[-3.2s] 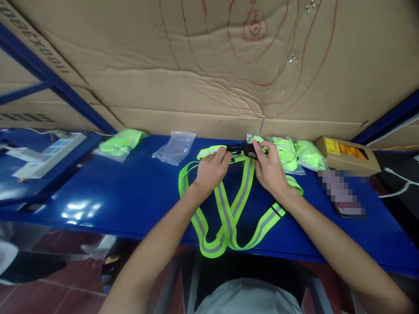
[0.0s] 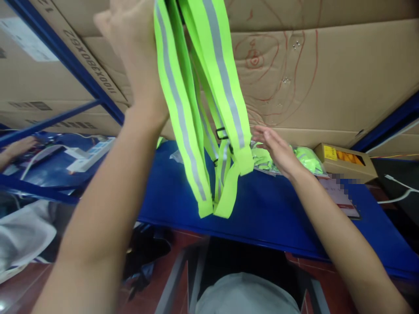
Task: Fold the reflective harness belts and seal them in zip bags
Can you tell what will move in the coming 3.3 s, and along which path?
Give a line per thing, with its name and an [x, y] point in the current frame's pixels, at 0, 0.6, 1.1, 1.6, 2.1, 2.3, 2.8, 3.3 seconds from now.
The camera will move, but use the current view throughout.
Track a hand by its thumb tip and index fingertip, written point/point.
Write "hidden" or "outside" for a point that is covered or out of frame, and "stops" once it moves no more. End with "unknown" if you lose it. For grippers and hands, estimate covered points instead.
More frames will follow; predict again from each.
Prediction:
neon green reflective harness belt: [204, 105] [206, 101] [222, 202] [226, 208] [231, 197] [232, 196] [228, 199] [222, 196]
left hand: [170, 4]/[172, 33] [191, 58]/[194, 27] [228, 234]/[233, 230] [240, 259]/[246, 259] [238, 247]/[246, 234] [241, 253]/[247, 235] [242, 253]/[238, 235] [238, 252]/[233, 232]
right hand: [263, 130]/[253, 127] [220, 193]/[217, 196] [241, 159]/[239, 160] [219, 157]/[218, 147] [221, 151]/[223, 147] [218, 154]/[223, 148] [220, 152]/[222, 147] [220, 146]/[221, 147]

